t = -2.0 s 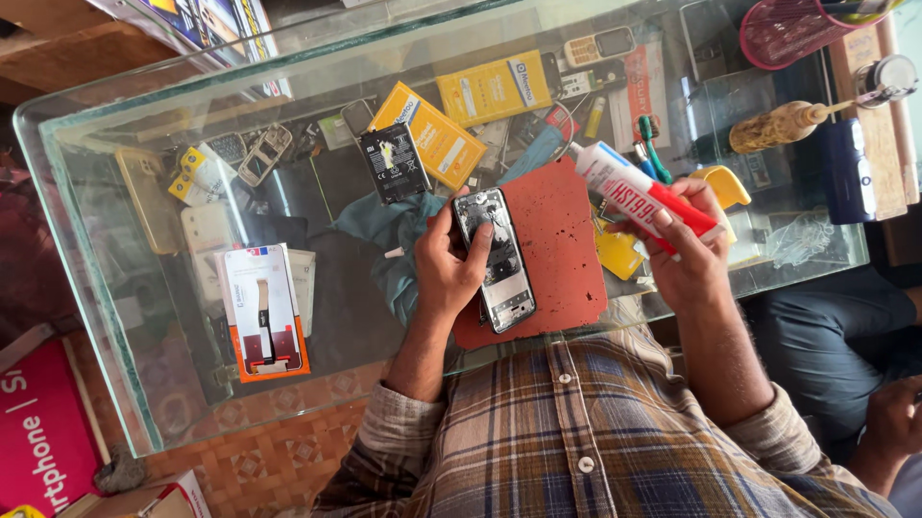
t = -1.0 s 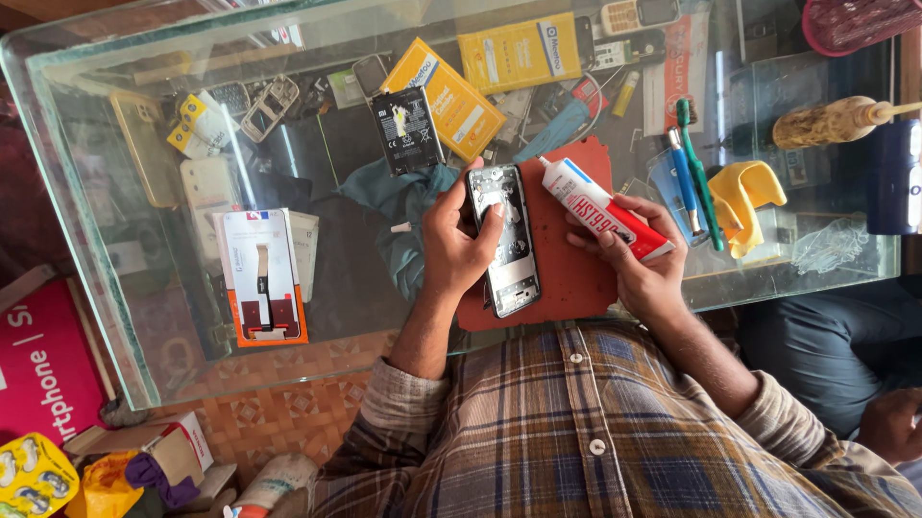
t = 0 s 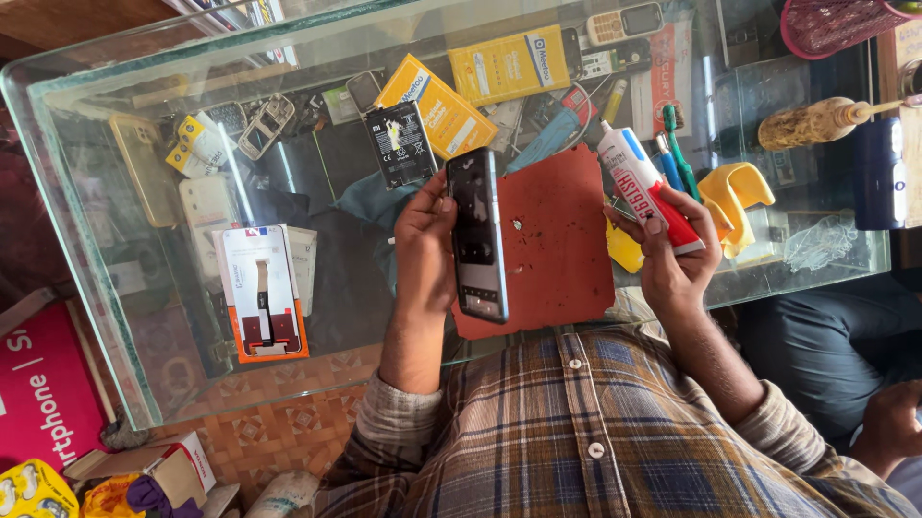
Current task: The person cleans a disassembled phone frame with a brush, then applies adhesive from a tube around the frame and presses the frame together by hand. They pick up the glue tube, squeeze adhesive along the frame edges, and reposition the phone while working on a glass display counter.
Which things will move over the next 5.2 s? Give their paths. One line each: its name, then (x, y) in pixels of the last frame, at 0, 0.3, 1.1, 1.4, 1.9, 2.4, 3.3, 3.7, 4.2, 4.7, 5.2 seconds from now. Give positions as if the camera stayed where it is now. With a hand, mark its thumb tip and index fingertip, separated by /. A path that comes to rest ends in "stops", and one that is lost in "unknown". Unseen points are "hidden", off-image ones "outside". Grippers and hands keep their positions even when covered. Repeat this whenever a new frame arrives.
red and white glue tube: (645, 190) (687, 179) (637, 205) (636, 206) (601, 235) (601, 229) (588, 219) (589, 227) (587, 226) (589, 235) (592, 242)
left hand: (452, 200)/(455, 170) (462, 198)/(449, 161) (511, 225)/(494, 216) (525, 226)/(508, 228) (525, 220)/(510, 224) (516, 218)/(507, 227) (518, 218)/(508, 215) stops
right hand: (655, 218)/(660, 190) (688, 206)/(699, 179) (647, 233)/(651, 208) (646, 232)/(653, 207) (610, 255)/(620, 219) (608, 248)/(617, 210) (594, 238)/(604, 203) (594, 243)/(605, 210) (595, 245)/(604, 212) (596, 253)/(606, 220) (596, 262)/(606, 228)

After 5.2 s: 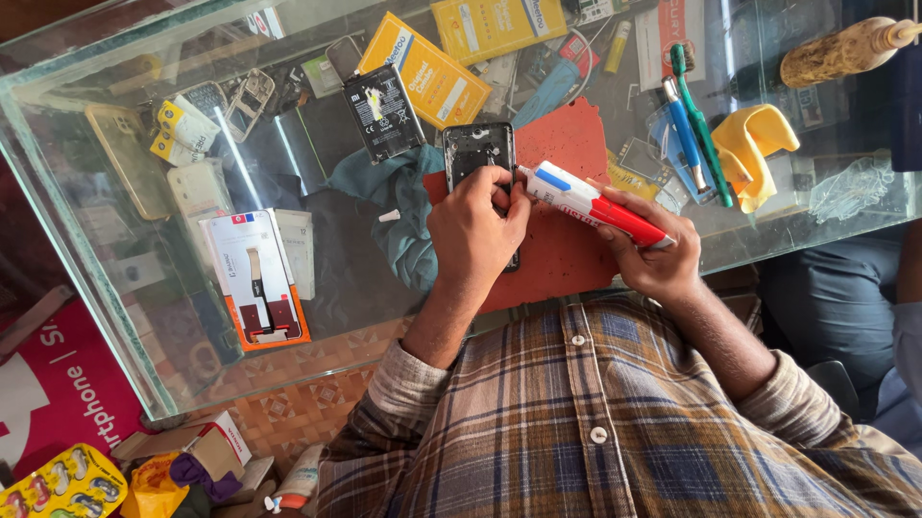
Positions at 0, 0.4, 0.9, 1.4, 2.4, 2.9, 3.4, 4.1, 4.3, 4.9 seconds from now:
red and white glue tube: (598, 206) (611, 210) (611, 209) (599, 207) (595, 207) (596, 217) (599, 226) (613, 230) (621, 232) (617, 240)
left hand: (519, 186)/(507, 182) (528, 221)/(505, 222) (522, 207)/(509, 215) (516, 207)/(506, 214) (515, 207)/(505, 216) (516, 207)/(506, 216) (515, 207)/(505, 214) (519, 206)/(507, 214) (519, 197)/(505, 209) (528, 171)/(508, 181)
right hand: (604, 227)/(613, 189) (619, 231)/(627, 192) (618, 228)/(625, 189) (606, 229)/(617, 189) (600, 228)/(611, 191) (603, 235)/(610, 203) (606, 244)/(612, 212) (619, 246)/(624, 212) (628, 247)/(635, 214) (626, 255)/(629, 220)

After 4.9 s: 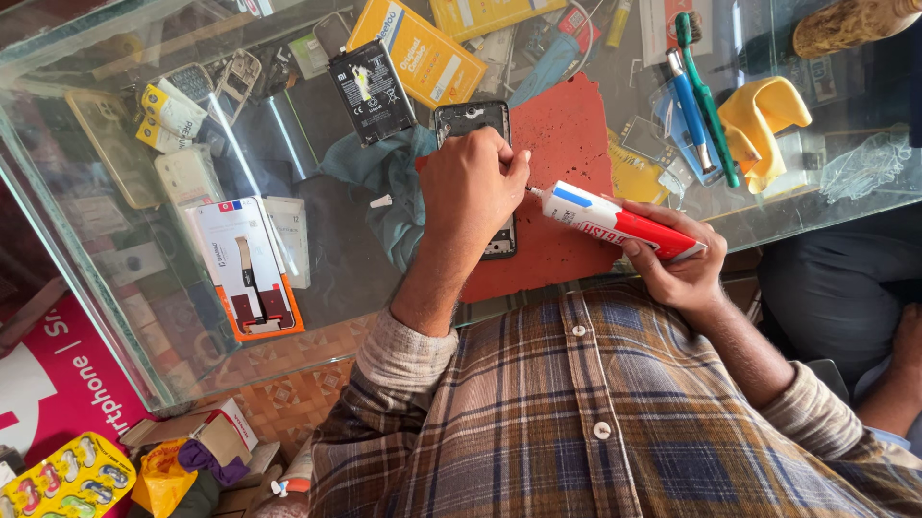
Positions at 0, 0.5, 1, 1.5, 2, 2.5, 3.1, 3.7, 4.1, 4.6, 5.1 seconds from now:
red and white glue tube: (618, 224) (616, 224) (615, 223) (615, 223) (616, 225) (605, 216) (603, 218) (605, 227) (607, 234) (608, 244) (609, 253)
right hand: (628, 240)/(631, 204) (624, 240)/(628, 204) (623, 240)/(627, 204) (623, 240)/(627, 204) (624, 242)/(629, 206) (612, 234)/(618, 196) (608, 237)/(614, 202) (614, 243)/(617, 211) (615, 251)/(618, 220) (615, 260)/(618, 228) (617, 269)/(615, 237)

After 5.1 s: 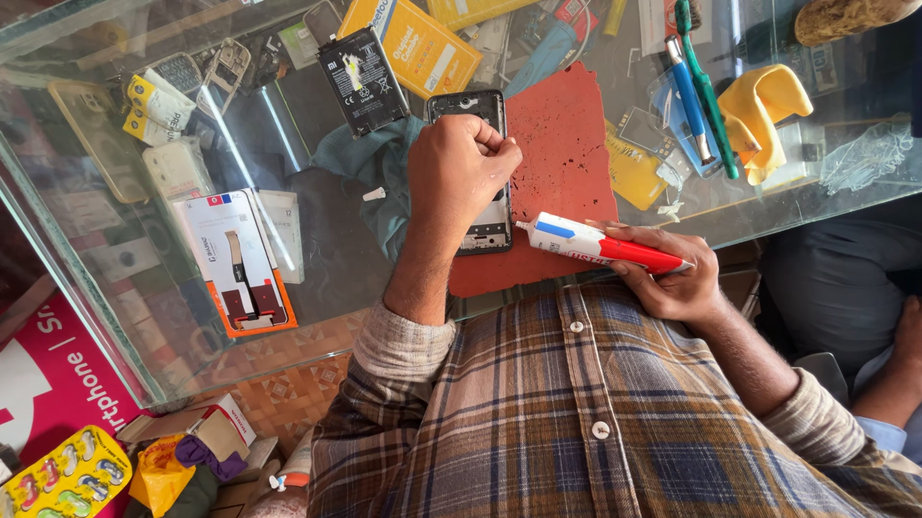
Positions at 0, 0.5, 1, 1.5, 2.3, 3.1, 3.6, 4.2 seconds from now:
black disassembled phone frame: (470, 173) (470, 172) (471, 171) (469, 173) (474, 179) (489, 208) (513, 227) (516, 239)
red and white glue tube: (606, 246) (607, 253) (607, 261) (644, 231) (647, 167) (601, 161) stops
left hand: (514, 145)/(502, 154) (515, 144)/(503, 153) (515, 144)/(503, 153) (517, 135)/(499, 151) (504, 167)/(425, 118) (488, 188)/(433, 144) (503, 212)/(465, 151) (511, 235)/(459, 172)
right hand: (614, 262)/(612, 230) (617, 269)/(614, 237) (619, 279)/(615, 246) (661, 246)/(660, 214) (667, 197)/(667, 148) (592, 237)/(589, 186) (604, 265)/(589, 224) (593, 266)/(593, 243)

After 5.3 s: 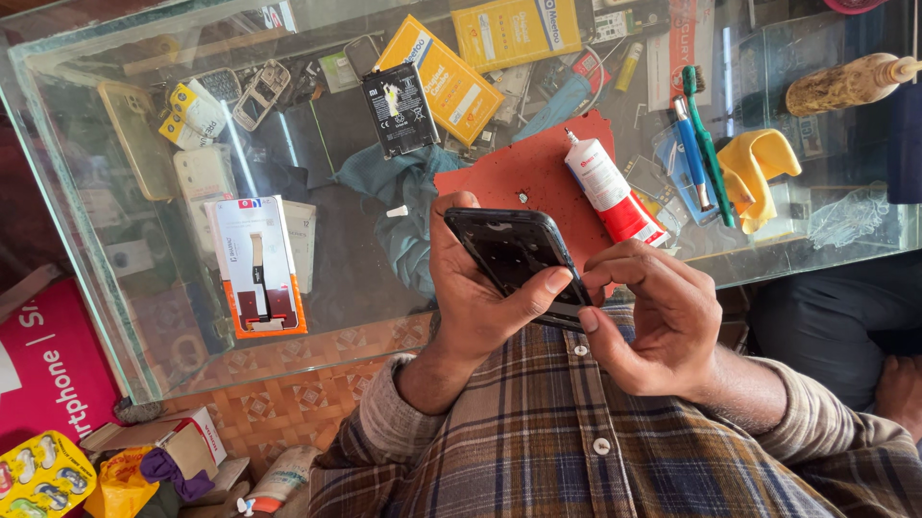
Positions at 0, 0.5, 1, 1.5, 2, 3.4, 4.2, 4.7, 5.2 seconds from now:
black disassembled phone frame: (524, 269) (525, 267) (519, 270) (514, 266) (508, 259) (477, 246) (472, 245) (478, 251) (503, 262)
left hand: (555, 275)/(483, 198) (561, 267)/(488, 198) (544, 251)/(495, 217) (546, 242)/(497, 214) (530, 231)/(491, 213) (488, 210)/(452, 188) (454, 217)/(431, 197) (477, 236)/(424, 202) (528, 257)/(464, 217)
right hand: (589, 308)/(592, 277) (605, 297)/(607, 241) (601, 308)/(594, 252) (593, 304)/(570, 249) (603, 308)/(582, 265) (603, 319)/(567, 281) (575, 308)/(608, 250) (580, 314)/(608, 250) (603, 310)/(626, 262)

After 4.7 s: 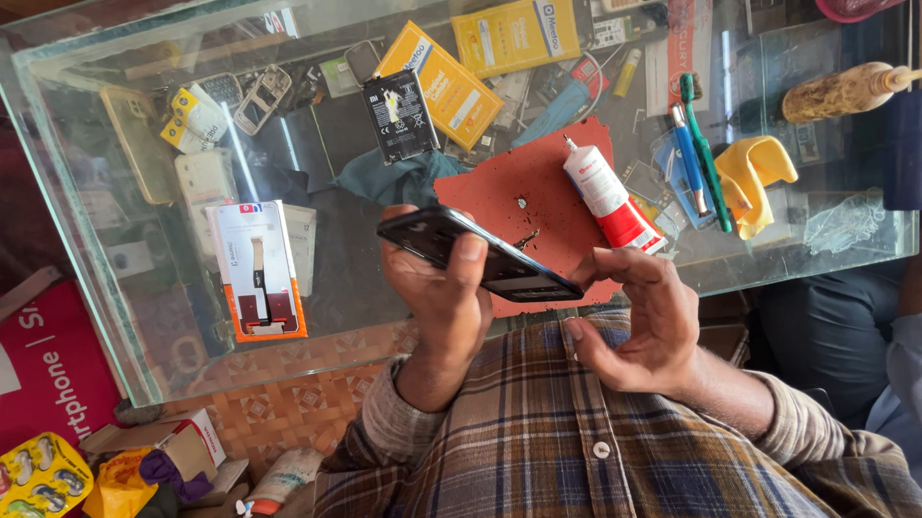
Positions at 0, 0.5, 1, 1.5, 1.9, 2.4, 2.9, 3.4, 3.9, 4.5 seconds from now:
black disassembled phone frame: (477, 256) (501, 267) (497, 262) (500, 259) (495, 254) (485, 223) (472, 211) (460, 206) (468, 202) (484, 205)
red and white glue tube: (611, 203) (611, 203) (611, 203) (611, 203) (611, 203) (611, 203) (611, 203) (611, 203) (611, 203) (621, 182)
left hand: (476, 241)/(423, 207) (526, 262)/(463, 223) (528, 250)/(468, 221) (532, 248)/(469, 218) (523, 238)/(463, 211) (484, 183)/(464, 168) (456, 182)/(442, 159) (427, 178)/(430, 157) (442, 174)/(438, 156) (456, 191)/(445, 154)
right hand: (578, 318)/(605, 255) (601, 315)/(624, 268) (588, 315)/(586, 293) (593, 308)/(599, 283) (594, 308)/(585, 279) (599, 280)/(590, 230) (558, 272)/(552, 235) (541, 273)/(523, 212) (560, 287)/(569, 283) (608, 198)/(641, 145)

